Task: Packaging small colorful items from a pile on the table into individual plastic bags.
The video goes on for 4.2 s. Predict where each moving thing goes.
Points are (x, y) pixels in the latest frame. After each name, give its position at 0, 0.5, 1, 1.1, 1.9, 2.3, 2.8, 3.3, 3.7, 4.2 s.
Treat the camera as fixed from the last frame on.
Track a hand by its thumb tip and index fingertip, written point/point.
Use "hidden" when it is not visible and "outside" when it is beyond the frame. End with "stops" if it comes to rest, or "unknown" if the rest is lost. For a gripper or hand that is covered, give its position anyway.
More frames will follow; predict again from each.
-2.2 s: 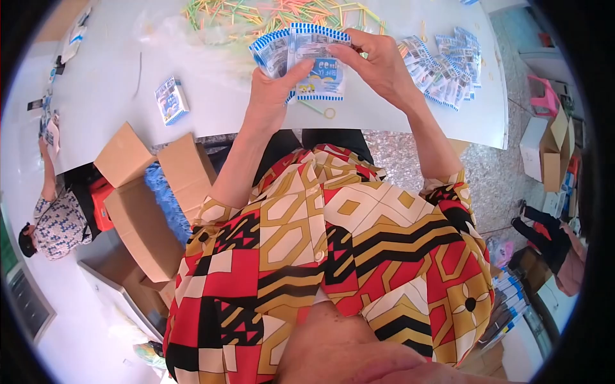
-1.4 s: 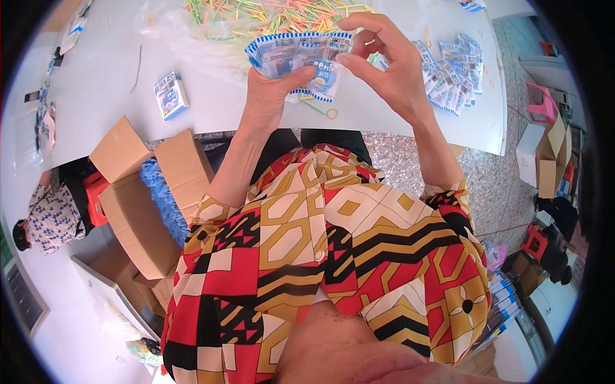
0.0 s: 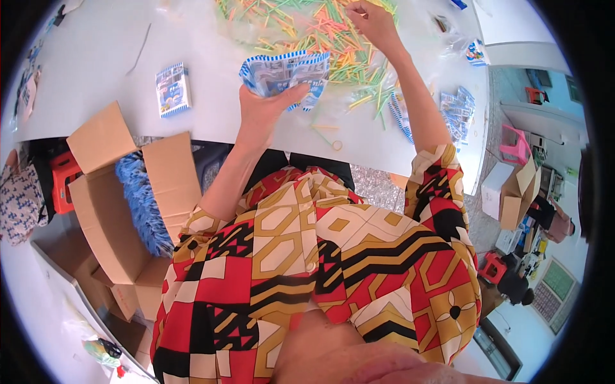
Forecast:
stack of blue-and-white plastic bags: (268, 76) (248, 80) (272, 81) (273, 82) (270, 85) (272, 82) (278, 89) (263, 82) (262, 83) (267, 80)
blue-and-white plastic bag: (310, 79) (292, 77) (314, 81) (315, 82) (322, 86) (315, 87) (312, 99) (307, 78) (307, 79) (312, 78)
left hand: (305, 88)/(296, 68) (287, 86)/(276, 67) (308, 95)/(302, 71) (308, 96)/(304, 73) (309, 101)/(302, 78) (311, 99)/(302, 79) (309, 102)/(303, 89) (301, 92)/(290, 77) (301, 93)/(290, 77) (306, 92)/(293, 75)
right hand: (346, 10)/(349, 7) (326, 7)/(329, 2) (325, 72)/(324, 63) (326, 73)/(325, 65) (334, 83)/(331, 61) (335, 86)/(330, 72) (332, 107)/(332, 96) (350, 10)/(351, 9) (348, 16)/(353, 12) (340, 13)/(345, 12)

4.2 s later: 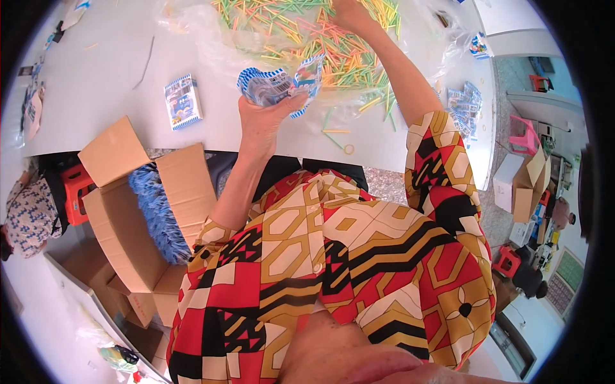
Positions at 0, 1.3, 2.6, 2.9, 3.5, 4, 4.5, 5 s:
stack of blue-and-white plastic bags: (264, 86) (305, 73) (313, 56) (309, 57) (300, 56) (303, 63) (302, 58) (310, 59)
blue-and-white plastic bag: (307, 82) (347, 80) (350, 68) (347, 68) (344, 68) (404, 55) (412, 100) (419, 101)
bunch of green and yellow sticks: hidden (388, 51) (364, 63) (349, 61) (339, 59) (396, 46) hidden hidden
left hand: (303, 96)/(289, 80) (332, 92)/(325, 75) (338, 75)/(332, 60) (335, 76)/(330, 63) (334, 77)/(327, 57) (319, 76)/(314, 55) (318, 68)/(309, 49) (337, 80)/(332, 65)
right hand: (334, 14)/(338, 12) (372, 53)/(373, 50) (371, 38)/(355, 20) (378, 34)/(364, 15) (372, 39)/(363, 33) (412, 54)/(405, 49) (419, 97)/(419, 97) (361, 66)/(360, 58)

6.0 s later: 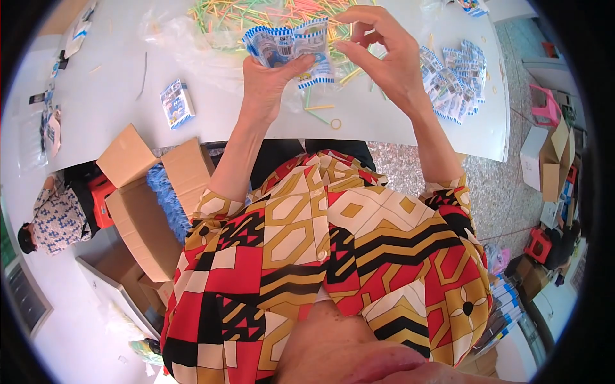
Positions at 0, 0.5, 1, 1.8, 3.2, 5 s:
stack of blue-and-white plastic bags: (269, 47) (273, 69) (255, 71) (255, 72) (290, 52) (273, 70)
blue-and-white plastic bag: (312, 53) (313, 73) (286, 70) (283, 74) (320, 67) (397, 60)
bunch of pink sticks: hidden hidden outside outside (321, 26) (389, 63)
left hand: (310, 59)/(301, 43) (310, 80)/(301, 64) (294, 77)/(281, 61) (293, 80)/(282, 63) (319, 63)/(311, 55) (304, 81)/(296, 72)
right hand: (348, 25)/(344, 18) (329, 58)/(327, 49) outside (332, 3)/(336, 4) (330, 24)/(330, 28) (403, 56)/(401, 51)

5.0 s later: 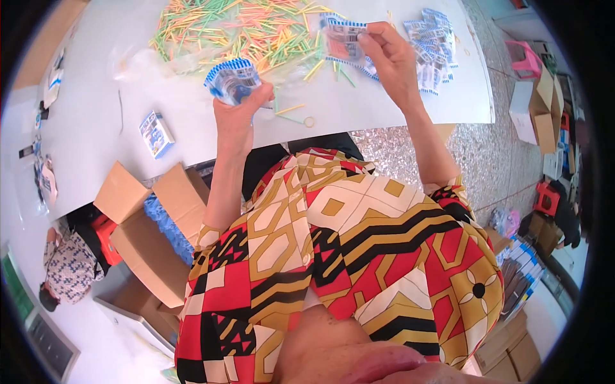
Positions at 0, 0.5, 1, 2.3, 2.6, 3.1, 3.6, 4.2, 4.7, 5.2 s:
stack of blue-and-white plastic bags: (234, 82) (243, 89) (234, 97) (253, 82) (242, 93) (225, 96) (219, 96) (237, 99) (223, 104) (216, 108)
blue-and-white plastic bag: (344, 40) (365, 40) (369, 47) stops
bunch of pink sticks: (337, 46) (357, 41) (362, 48) stops
left hand: (266, 86)/(256, 79) (276, 97)/(264, 88) (263, 101)/(254, 93) (268, 88)/(266, 82) (256, 98)/(260, 89) (255, 103)/(247, 90) (257, 103)/(246, 90) (263, 107)/(254, 99) (254, 107)/(241, 97) (250, 109)/(232, 96)
right hand: (360, 37)/(357, 32) (374, 35)/(376, 30) (355, 47)/(349, 33) (268, 82)/(269, 75) (264, 78)/(264, 72) (261, 88)/(252, 83) (256, 83)/(247, 68) (269, 100)/(259, 94) (259, 47)/(257, 46) (260, 31)/(275, 22)

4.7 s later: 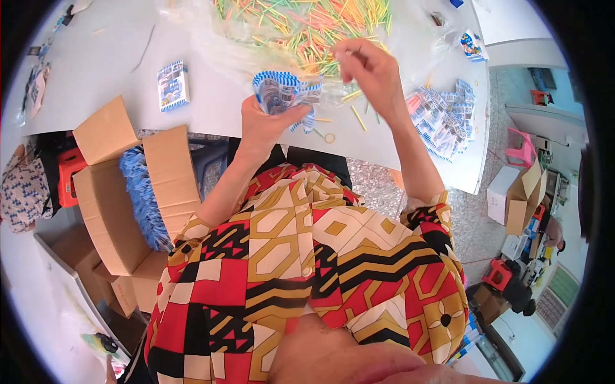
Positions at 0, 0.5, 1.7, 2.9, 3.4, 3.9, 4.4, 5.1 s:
stack of blue-and-white plastic bags: (276, 92) (269, 92) (307, 92) (281, 84) (295, 70) (297, 69) (300, 65) (282, 69)
blue-and-white plastic bag: (307, 104) (301, 99) (326, 96) (313, 94) (323, 87) (327, 88) (331, 77) (315, 81)
bunch of mixed-color sticks: hidden hidden hidden (351, 46) (402, 37) (384, 71) (420, 63) (384, 64)
left hand: (305, 109)/(295, 94) (301, 109)/(289, 89) (319, 114)/(313, 96) (314, 100)/(307, 86) (325, 90)/(319, 75) (328, 91)/(318, 65) (328, 86)/(322, 67) (312, 90)/(301, 64)
right hand: (338, 60)/(334, 57) (326, 41)/(343, 40) (341, 42)/(345, 35) (344, 48)/(351, 47) (400, 36)/(399, 40) (370, 72)/(373, 67) (410, 60)/(409, 60) (379, 66)/(387, 71)

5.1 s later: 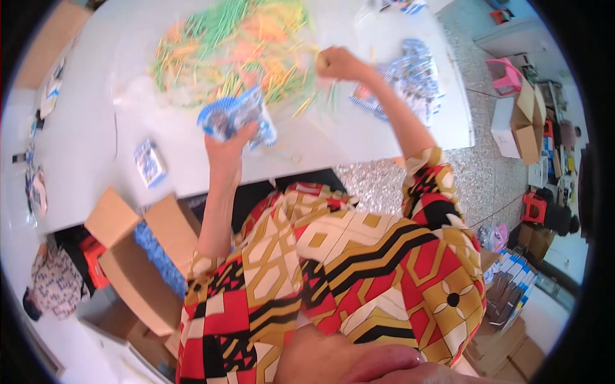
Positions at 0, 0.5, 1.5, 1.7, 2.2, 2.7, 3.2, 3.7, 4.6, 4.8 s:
stack of blue-and-white plastic bags: (222, 118) (227, 118) (239, 114) (244, 114) (239, 111) (248, 115) (254, 119) (267, 119) (251, 117) (257, 119)
blue-and-white plastic bag: (255, 115) (260, 119) (271, 116) (275, 118) (273, 115) (279, 112) (283, 113) (285, 117) (287, 117) (288, 121)
bunch of mixed-color sticks: (322, 63) (325, 92) (327, 58) (313, 71) (315, 87) (321, 86) (308, 92) (294, 83) (308, 83) (305, 85)
left hand: (254, 124)/(237, 105) (258, 125)/(243, 106) (272, 121)/(262, 108) (277, 121)/(266, 109) (274, 118)/(263, 106) (274, 122)/(264, 112) (275, 126)/(267, 115) (277, 127)/(270, 116) (282, 127)/(272, 112) (287, 131)/(279, 114)
right hand: (318, 68)/(328, 68) (317, 92)/(320, 88) (313, 63)/(314, 59) (293, 77)/(295, 70) (302, 94)/(297, 87) (307, 95)/(303, 90) (298, 99)/(300, 97) (285, 97)/(299, 97) (298, 95)/(302, 95) (295, 89)/(300, 93)

